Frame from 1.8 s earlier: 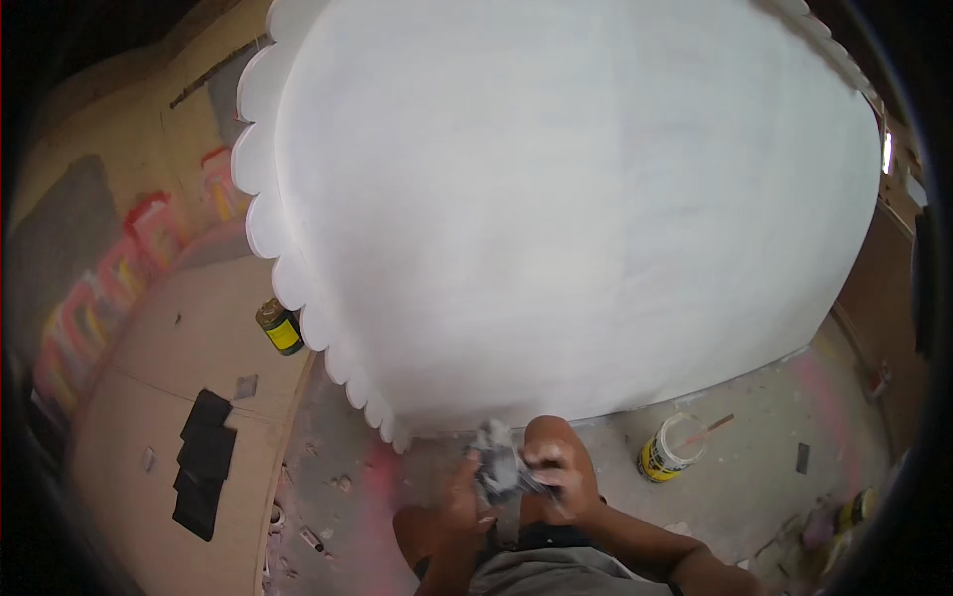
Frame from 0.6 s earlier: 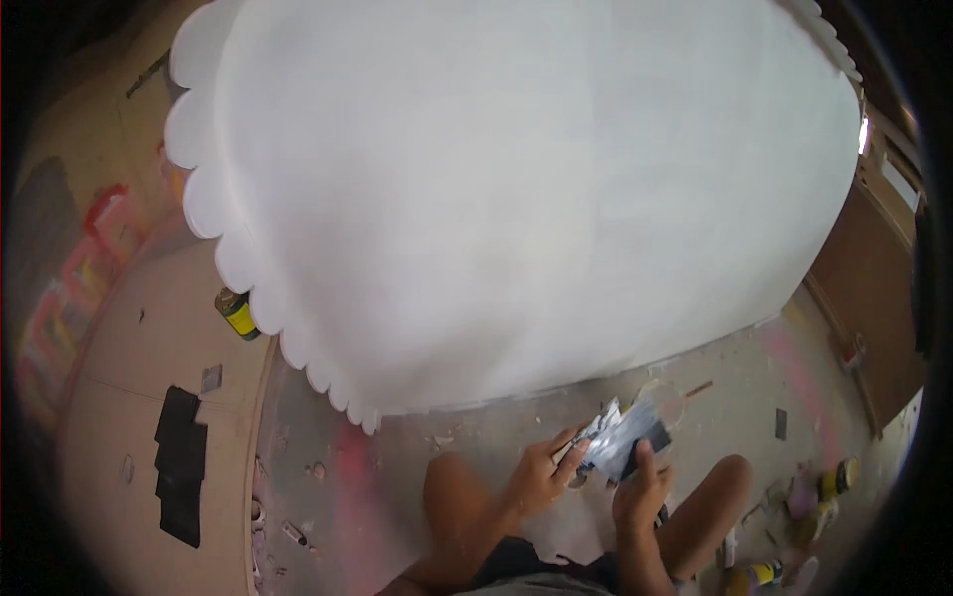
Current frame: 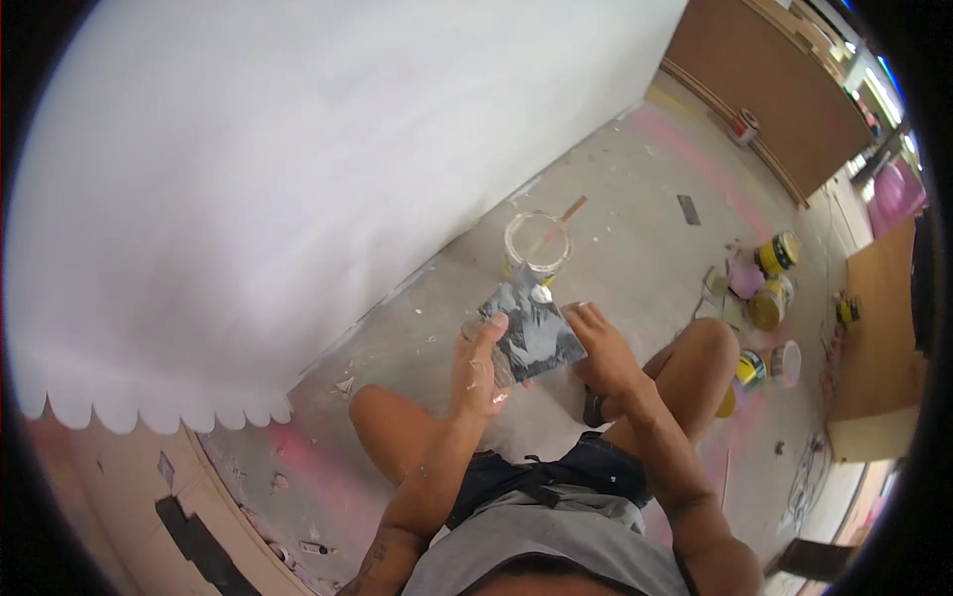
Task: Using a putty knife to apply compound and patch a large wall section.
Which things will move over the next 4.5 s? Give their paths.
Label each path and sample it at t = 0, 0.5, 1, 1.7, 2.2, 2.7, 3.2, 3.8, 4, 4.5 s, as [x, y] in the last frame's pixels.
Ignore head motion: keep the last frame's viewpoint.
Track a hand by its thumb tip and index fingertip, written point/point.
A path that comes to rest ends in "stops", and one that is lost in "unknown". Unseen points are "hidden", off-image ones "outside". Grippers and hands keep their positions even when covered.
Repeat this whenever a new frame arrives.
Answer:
putty knife with compound-smeared blade: [521, 320] [529, 264] [509, 371] [537, 318] [523, 302] [516, 300] [502, 323] [512, 329] stops
putty knife with dark steel blade and wooden grip: [554, 343] [547, 257] [569, 273] [564, 203] [566, 198] [558, 198] [559, 224] [574, 215] [575, 226] [561, 231]
wooden stirring stick: [561, 221] [561, 221] [561, 221] [561, 221] [561, 221] [561, 259] [568, 251] [585, 244] [580, 242] [586, 251]
left hand: [503, 317]/[518, 311] [534, 263]/[529, 245] [489, 368]/[505, 365] [518, 291]/[522, 289] [524, 254]/[510, 249] [521, 267]/[508, 254] [518, 282]/[511, 278] stops
right hand: [573, 340]/[554, 312] [563, 268]/[555, 245] [574, 264]/[573, 263] [572, 209]/[566, 202] [578, 201]/[574, 198] [579, 204]/[570, 210] [586, 229]/[576, 230] [594, 222]/[581, 236] [596, 232]/[578, 233] [578, 233]/[562, 241]

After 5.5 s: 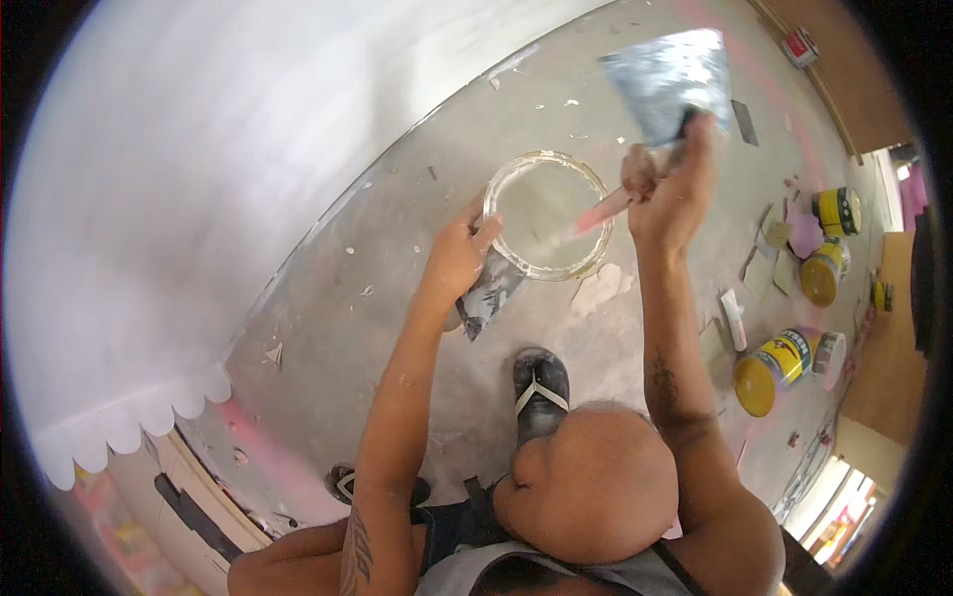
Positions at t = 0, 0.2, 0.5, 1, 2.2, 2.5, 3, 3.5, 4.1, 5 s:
putty knife with compound-smeared blade: [487, 294] [484, 292] [485, 302] [422, 291] [518, 258] [533, 274] [520, 276] [413, 262] [152, 513] [173, 506]
putty knife with dark steel blade and wooden grip: [673, 89] [621, 125] [622, 107] [541, 214] [664, 264] [612, 339] [697, 279] [514, 289] outside hidden
wooden stirring stick: [618, 200] [593, 213] [582, 175] [609, 180] stops
left hand: [500, 217]/[489, 198] [494, 215]/[483, 185] [476, 230]/[477, 219] [398, 285]/[408, 276] [489, 235]/[511, 240] [489, 249]/[522, 240] [494, 301]/[494, 246] [334, 282]/[359, 241] [128, 497]/[134, 464] [175, 504]/[162, 503]
right hand: [675, 129]/[650, 145] [657, 137]/[620, 156] [649, 129]/[609, 146] [557, 223]/[557, 214] [659, 281]/[667, 260] [628, 407]/[624, 402] [654, 312]/[657, 288] [499, 306]/[493, 266] [200, 518]/[174, 474] unknown

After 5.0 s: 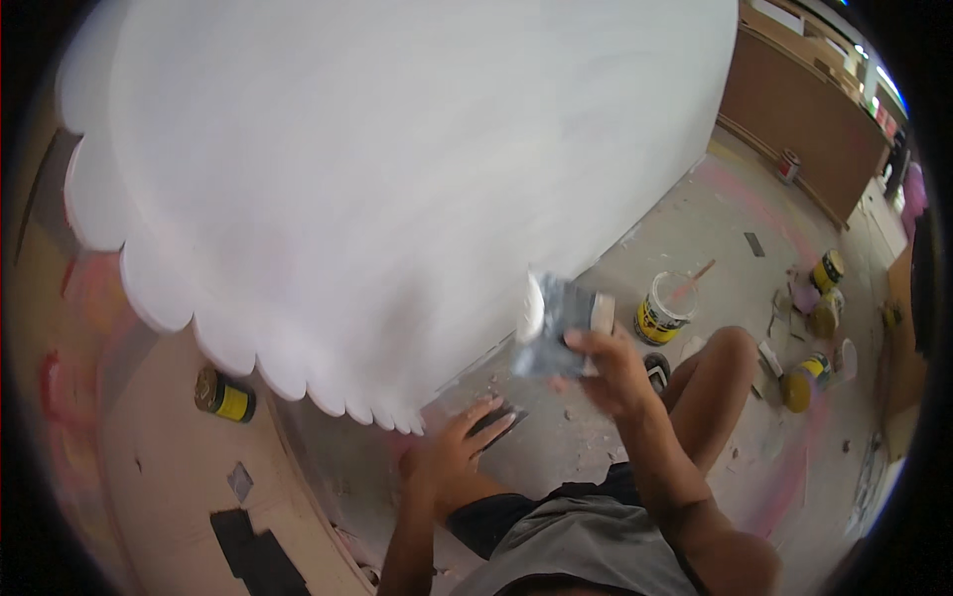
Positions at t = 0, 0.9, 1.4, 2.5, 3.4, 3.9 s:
putty knife with compound-smeared blade: [496, 425] [463, 440] [460, 445] [396, 399] [464, 361] [431, 420]
putty knife with dark steel blade and wooden grip: [560, 326] [555, 91] [446, 117] [399, 342] [554, 216] [533, 114]
left hand: [477, 437]/[502, 411] [463, 454]/[477, 422] [458, 460]/[471, 427] [370, 404]/[382, 387] [450, 387]/[482, 355] [436, 430]/[440, 400]
right hand: [578, 326]/[556, 318] [563, 113]/[563, 84] [462, 158]/[461, 103] [421, 360]/[372, 330] [561, 220]/[548, 213] [542, 140]/[542, 111]

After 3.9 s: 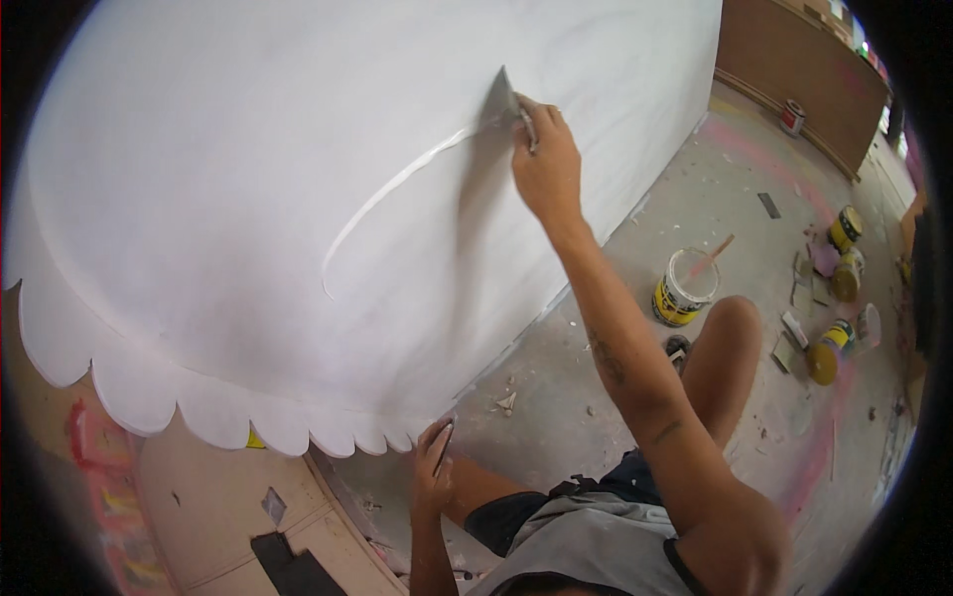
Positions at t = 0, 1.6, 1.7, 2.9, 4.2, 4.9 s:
putty knife with compound-smeared blade: [442, 447] [430, 406] [430, 406] [453, 443] [427, 462] [433, 399]
putty knife with dark steel blade and wooden grip: [509, 104] [448, 383] [455, 379] [499, 149] [309, 359] [467, 405]
left hand: [448, 456]/[449, 425] [392, 417]/[410, 392] [390, 411]/[411, 387] [459, 453]/[461, 423] [437, 493]/[427, 479] [395, 407]/[414, 389]
right hand: [524, 134]/[519, 99] [462, 406]/[443, 386] [467, 397]/[450, 375] [517, 175]/[515, 143] [327, 375]/[302, 344] [467, 416]/[442, 400]

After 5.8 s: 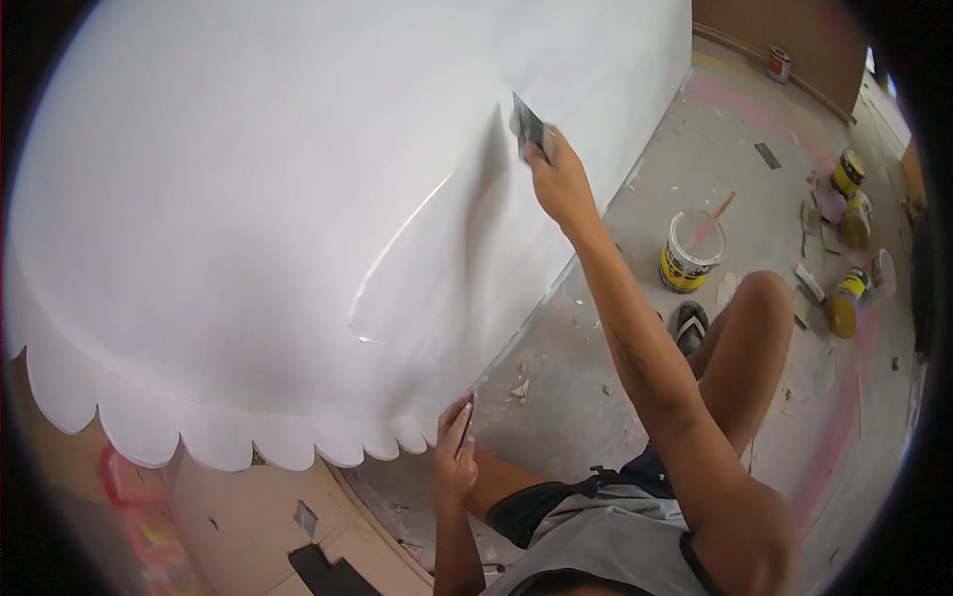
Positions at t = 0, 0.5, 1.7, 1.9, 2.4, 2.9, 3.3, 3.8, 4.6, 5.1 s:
putty knife with compound-smeared blade: [465, 426] [465, 438] [478, 462] [496, 454] [524, 433] [544, 414] [530, 459] [547, 479] [526, 467] [528, 475]
putty knife with dark steel blade and wooden grip: [530, 128] [517, 114] [375, 374] [497, 198] [436, 203] [452, 154] [349, 307] [524, 161] [412, 223] [353, 362]
left hand: [468, 438]/[469, 408] [474, 453]/[470, 418] [485, 474]/[474, 450] [499, 470]/[489, 441] [528, 447]/[525, 411] [528, 438]/[557, 403] [513, 480]/[550, 452] [523, 505]/[562, 472] [515, 484]/[540, 456] [524, 499]/[538, 466]
right hand: [531, 144]/[530, 127] [526, 134]/[522, 105] [405, 383]/[368, 363] [499, 219]/[493, 189] [463, 229]/[443, 187] [468, 192]/[462, 141] [371, 322]/[349, 290] [527, 183]/[520, 159] [434, 249]/[424, 209] [372, 369]/[346, 351]

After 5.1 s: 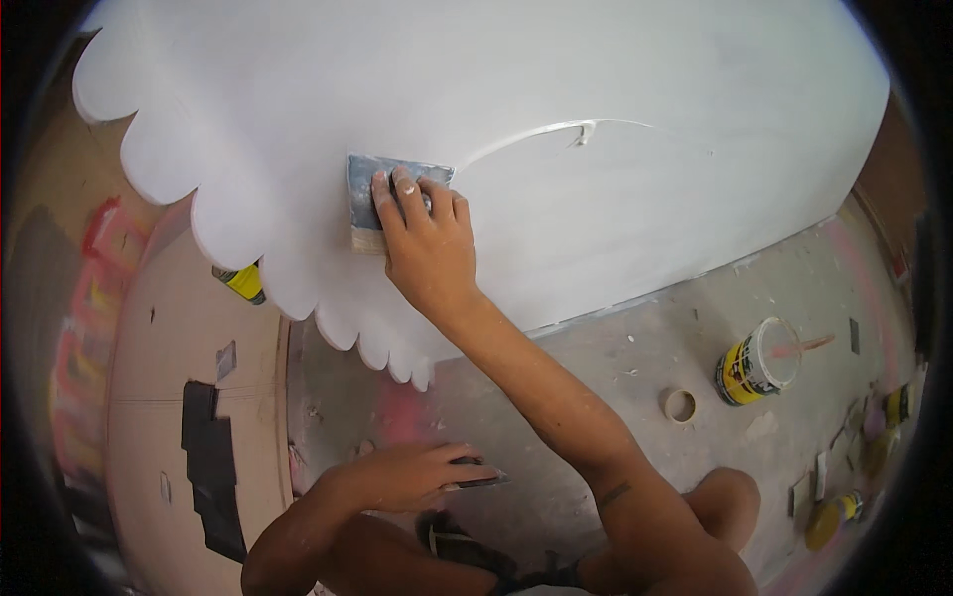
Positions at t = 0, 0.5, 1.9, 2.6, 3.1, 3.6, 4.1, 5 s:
putty knife with compound-smeared blade: [475, 474] [476, 468] [477, 450] [477, 454] [477, 441] [460, 455] [466, 461] [469, 459]
putty knife with dark steel blade and wooden grip: [387, 197] [615, 118] [465, 125] [690, 160] [673, 135] [637, 113] [433, 170] [702, 149]
left hand: [450, 497]/[494, 472] [452, 478]/[499, 469] [460, 459]/[497, 449] [454, 459]/[496, 453] [457, 451]/[495, 442] [438, 459]/[476, 449] [449, 473]/[480, 458] [445, 463]/[484, 456]
right hand: [401, 224]/[390, 176] [628, 147]/[617, 97] [467, 163]/[473, 103] [685, 177]/[690, 156] [679, 163]/[678, 130] [634, 156]/[646, 107] [451, 213]/[439, 149] [696, 171]/[706, 137]

